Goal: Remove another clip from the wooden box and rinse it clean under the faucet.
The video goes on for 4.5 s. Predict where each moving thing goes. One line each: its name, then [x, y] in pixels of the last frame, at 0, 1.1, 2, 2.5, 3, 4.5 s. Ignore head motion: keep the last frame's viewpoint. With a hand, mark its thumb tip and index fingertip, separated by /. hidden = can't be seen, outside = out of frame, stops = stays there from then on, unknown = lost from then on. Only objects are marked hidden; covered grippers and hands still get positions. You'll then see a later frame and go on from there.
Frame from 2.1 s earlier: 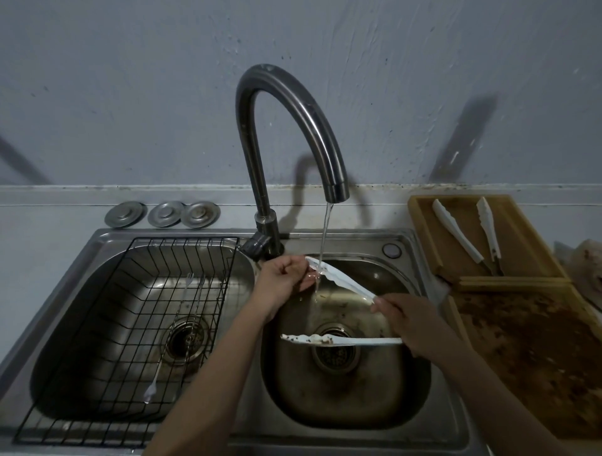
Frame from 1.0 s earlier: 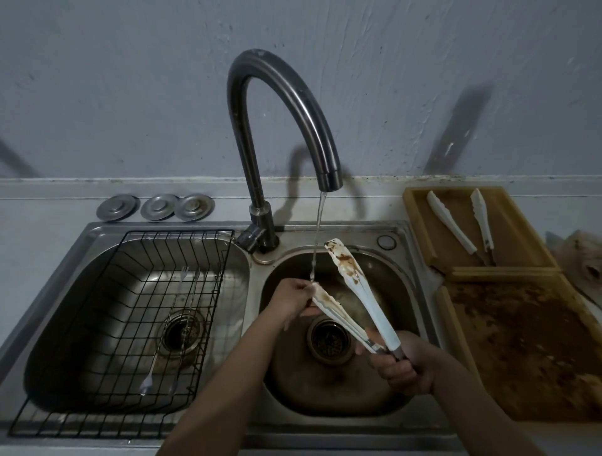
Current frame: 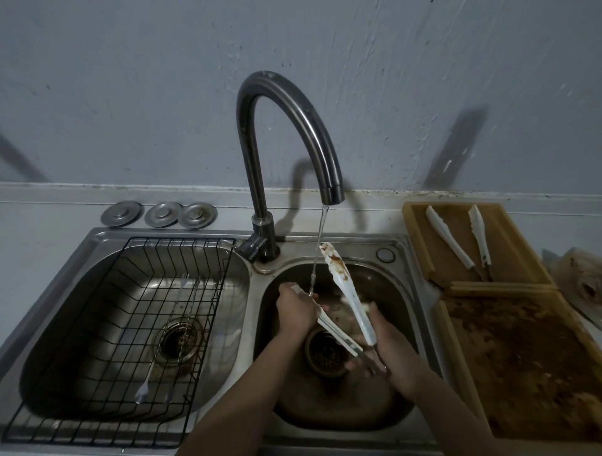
white plastic tongs: [344, 312] [333, 320] [342, 318] [333, 317] [350, 299] [351, 303]
left hand: [304, 295]/[300, 285] [302, 289]/[305, 297] [304, 277]/[313, 284] [292, 272]/[287, 290] [296, 291]/[293, 273] [318, 298]/[319, 278]
right hand: [364, 305]/[342, 324] [341, 321]/[351, 348] [361, 323]/[359, 346] [352, 324]/[363, 354] [352, 331]/[375, 275] [369, 325]/[371, 317]

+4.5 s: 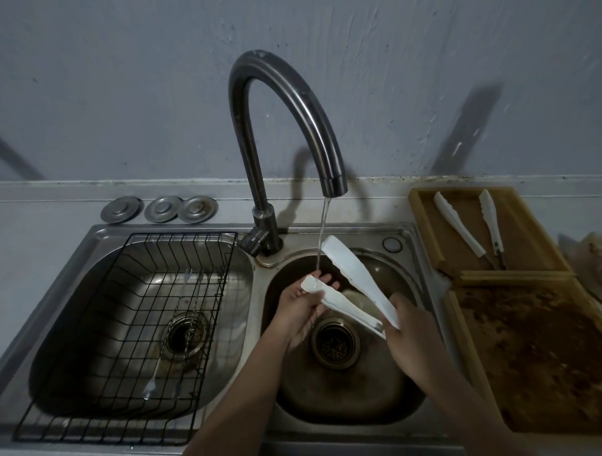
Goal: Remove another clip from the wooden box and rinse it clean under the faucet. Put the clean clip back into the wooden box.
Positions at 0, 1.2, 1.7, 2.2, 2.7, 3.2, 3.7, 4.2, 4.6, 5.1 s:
white plastic tongs: [357, 296] [338, 306] [336, 306] [333, 266] [333, 286] [333, 292] [328, 279] [308, 256] [321, 276] [336, 294]
left hand: [323, 292]/[324, 271] [330, 281]/[307, 248] [321, 259]/[314, 269] [275, 246]/[311, 256] [298, 260]/[315, 254] [318, 273]/[307, 250] [262, 263]/[243, 263] [247, 242]/[236, 241] [248, 241]/[235, 236] [251, 251]/[235, 239]
right hand: [376, 319]/[379, 311] [345, 289]/[346, 326] [340, 297]/[348, 333] [345, 279]/[353, 286] [336, 316]/[340, 281] [343, 314]/[344, 280] [344, 287]/[341, 310] [320, 241]/[299, 264] [334, 287]/[334, 301] [349, 294]/[350, 315]

